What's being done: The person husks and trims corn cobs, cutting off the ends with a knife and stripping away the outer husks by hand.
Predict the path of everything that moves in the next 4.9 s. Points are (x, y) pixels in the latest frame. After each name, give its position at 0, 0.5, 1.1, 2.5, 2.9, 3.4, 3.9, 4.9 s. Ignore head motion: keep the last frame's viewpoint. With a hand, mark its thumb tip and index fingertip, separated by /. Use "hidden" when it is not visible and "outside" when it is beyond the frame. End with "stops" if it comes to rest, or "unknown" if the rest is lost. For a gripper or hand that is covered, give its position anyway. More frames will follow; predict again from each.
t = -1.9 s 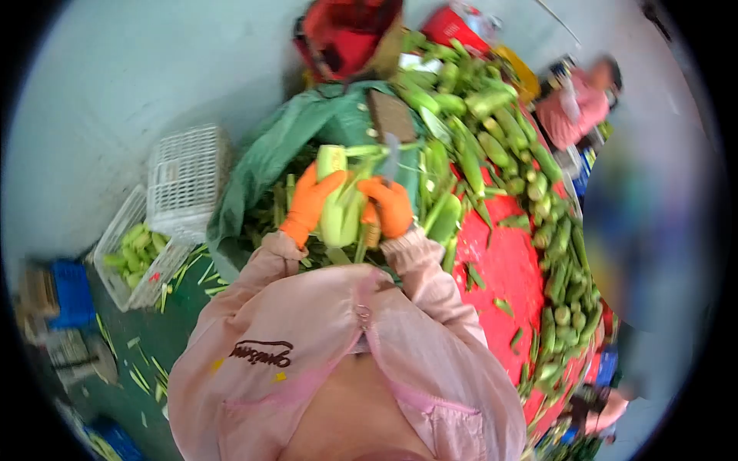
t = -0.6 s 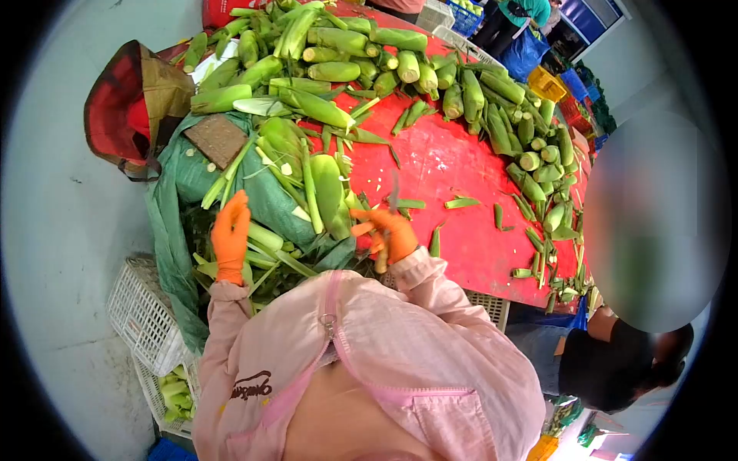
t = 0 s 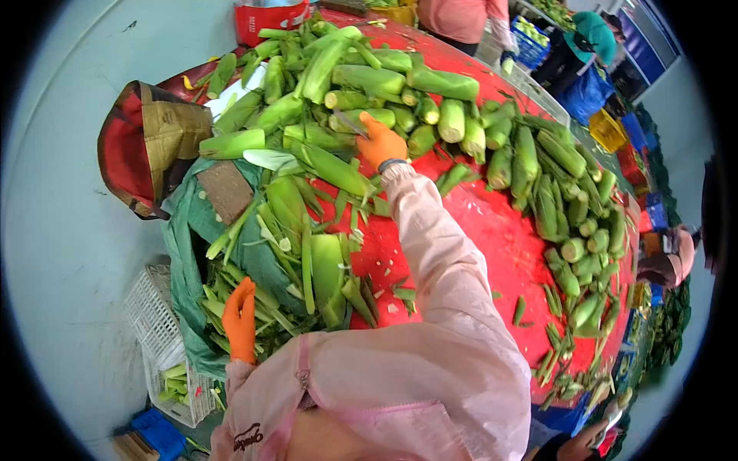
knife with wooden handle: (351, 124) (336, 125) (246, 184) (197, 353) (196, 337) (195, 319) (206, 308) (193, 343)
green corn cob: (317, 137) (315, 135) (242, 279) (203, 340) (196, 362) (201, 340) (205, 341) (193, 338)
left hand: (249, 296)/(247, 282) (244, 298)/(240, 286) (213, 283)/(239, 243) (178, 330)/(185, 325) (171, 357)/(192, 342) (181, 338)/(188, 318) (182, 338)/(190, 320) (205, 350)/(175, 324)
right hand: (361, 140)/(367, 118) (351, 133)/(358, 109) (239, 225)/(240, 216) (197, 353)/(189, 341) (221, 246)/(233, 244) (196, 341)/(211, 334) (212, 331)/(216, 332) (211, 340)/(176, 321)

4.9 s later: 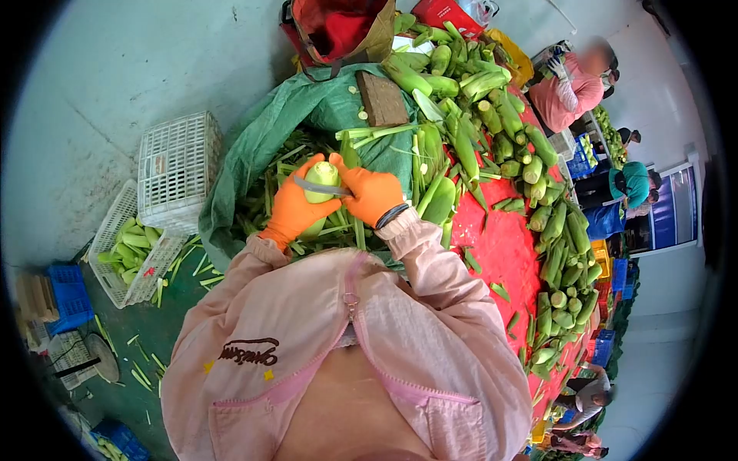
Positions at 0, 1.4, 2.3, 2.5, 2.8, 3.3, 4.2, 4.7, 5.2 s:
knife with wooden handle: (323, 188) (322, 209) (325, 212) (323, 218) (319, 217) (343, 221) (399, 230) (462, 387) (542, 297)
green corn cob: (321, 184) (324, 204) (328, 212) (322, 216) (322, 214) (312, 222) (400, 234) (451, 380) hidden
left hand: (336, 201)/(316, 158) (335, 219)/(327, 201) (341, 224)/(325, 209) (332, 228)/(330, 214) (337, 227)/(329, 213) (330, 234)/(316, 213) (403, 251)/(405, 229) (441, 290)/(463, 269) (435, 252)/(445, 232)
right hand: (346, 196)/(334, 154) (349, 210)/(335, 175) (350, 216)/(343, 181) (347, 220)/(334, 183) (341, 220)/(331, 184) (358, 217)/(353, 197) (388, 250)/(401, 221) (459, 379)/(465, 385) (533, 292)/(530, 288)

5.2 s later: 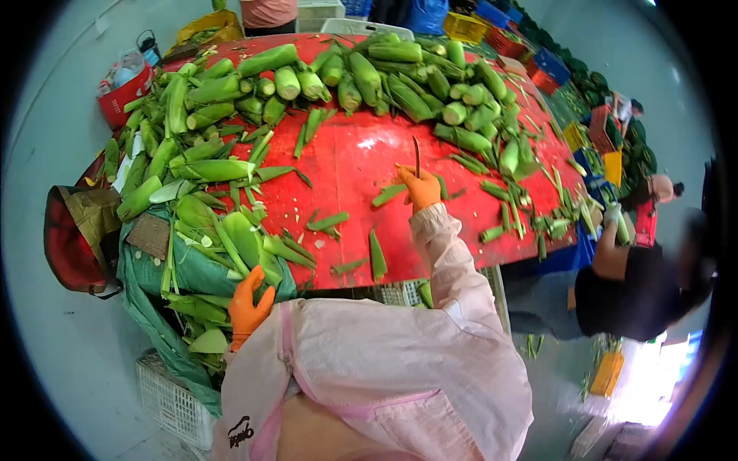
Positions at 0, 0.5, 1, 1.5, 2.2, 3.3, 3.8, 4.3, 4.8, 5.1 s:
knife with wooden handle: (417, 158) (324, 74) (320, 83) (310, 113) (285, 201) (374, 157) (368, 151) (443, 147) (344, 153) (353, 149)
green corn cob: (310, 83) (310, 83) (308, 89) (272, 164) (273, 230) (347, 189) (341, 197) (308, 188) (336, 202) (339, 202)
left hand: (270, 292)/(257, 269) (273, 268)/(257, 254) (268, 262)/(254, 247) (275, 158)/(264, 131) (289, 245)/(265, 207) (362, 196)/(335, 172) (353, 194)/(331, 177) (297, 164)/(293, 149) (340, 187)/(334, 163) (339, 185)/(342, 167)
right hand: (402, 170)/(398, 168) (320, 80)/(327, 80) (310, 91)/(315, 105) (302, 195)/(292, 157) (288, 225)/(290, 235) (375, 175)/(368, 187) (363, 171)/(359, 186) (422, 146)/(415, 154) (347, 170)/(342, 173) (353, 169)/(350, 177)

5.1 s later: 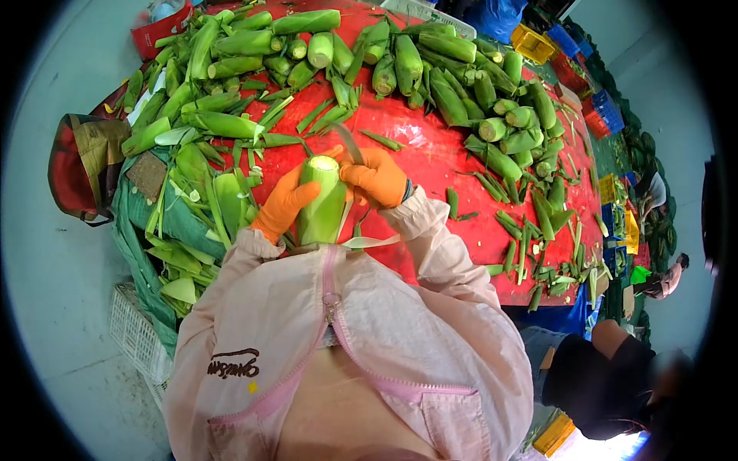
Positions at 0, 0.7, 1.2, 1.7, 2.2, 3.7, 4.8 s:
knife with wooden handle: (351, 146) (459, 148) (343, 167) (369, 155) (429, 152) (206, 244) (479, 126)
green corn cob: (321, 201) (308, 186) (322, 190) (320, 186) (298, 195) hidden hidden
bunch of corn husk leaves: hidden hidden hidden (346, 205) (381, 184) (398, 192) (398, 192)
left hand: (318, 185)/(336, 161) (282, 154)/(300, 143) (323, 167)/(319, 140) (328, 172)/(325, 157) (275, 163)/(308, 148) (128, 282)/(121, 275) (254, 205)/(254, 192)
right hand: (343, 170)/(338, 177) (439, 140)/(427, 148) (334, 182)/(335, 182) (345, 180)/(341, 180) (404, 167)/(399, 173) (201, 271)/(197, 284) (484, 138)/(494, 141)

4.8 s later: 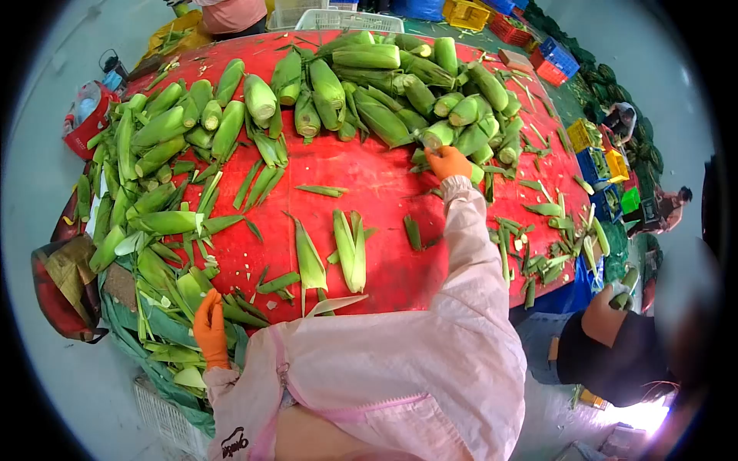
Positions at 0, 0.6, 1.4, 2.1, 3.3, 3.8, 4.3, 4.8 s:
knife with wooden handle: (421, 141) (377, 175) (250, 280) (235, 293) (271, 291) (202, 289) (238, 256) (331, 239)
green corn cob: (438, 136) (433, 144) (184, 368) (184, 412) (167, 322) (194, 385) (191, 352) (168, 307)
left hand: (215, 306)/(210, 292) (225, 302)/(219, 287) (228, 311)/(198, 270) (232, 345)/(200, 305) (128, 287)/(154, 265) (190, 319)/(200, 289) (221, 308)/(188, 282) (136, 282)/(159, 257)
right hand: (430, 154)/(443, 150) (436, 131)/(448, 140) (235, 306)/(242, 300) (225, 327)/(229, 334) (267, 323)/(276, 315) (216, 320)/(227, 309) (235, 290)/(237, 294) (309, 267)/(307, 270)

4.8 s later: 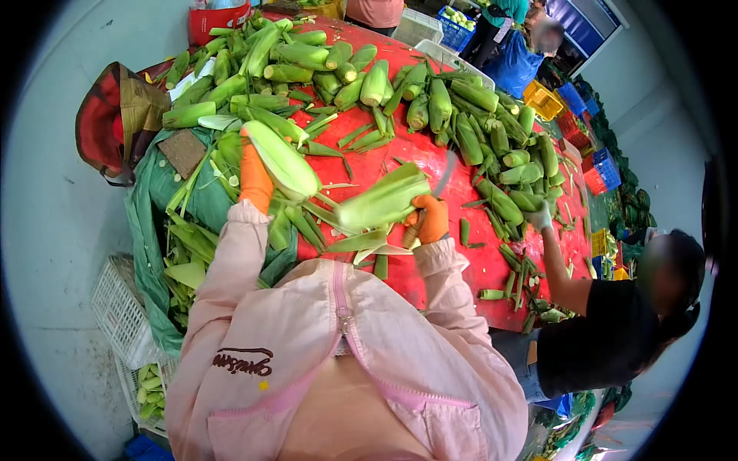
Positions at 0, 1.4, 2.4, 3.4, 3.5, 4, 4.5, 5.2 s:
knife with wooden handle: (444, 180) (440, 179) (453, 138) (505, 266) (498, 216) (471, 173) (443, 135) (424, 163)
green corn cob: (281, 161) (281, 160) (376, 165) hidden hidden hidden hidden hidden
green corn cob: (419, 112) (419, 112) (419, 112) (419, 112) (419, 112) (419, 107) (420, 123) (394, 182)
left hand: (246, 133)/(276, 131) (250, 139)/(280, 136) (352, 208)/(346, 138) (362, 186)/(368, 156) (355, 181)/(361, 153) (318, 181)/(318, 158) (346, 141)/(345, 132) (403, 194)/(397, 146)
right hand: (416, 194)/(410, 198) (409, 187)/(403, 186) (412, 146)/(399, 135) (490, 266)/(486, 269) (484, 221)/(483, 221) (413, 112)/(417, 128) (431, 139)/(420, 148) (412, 180)/(411, 189)

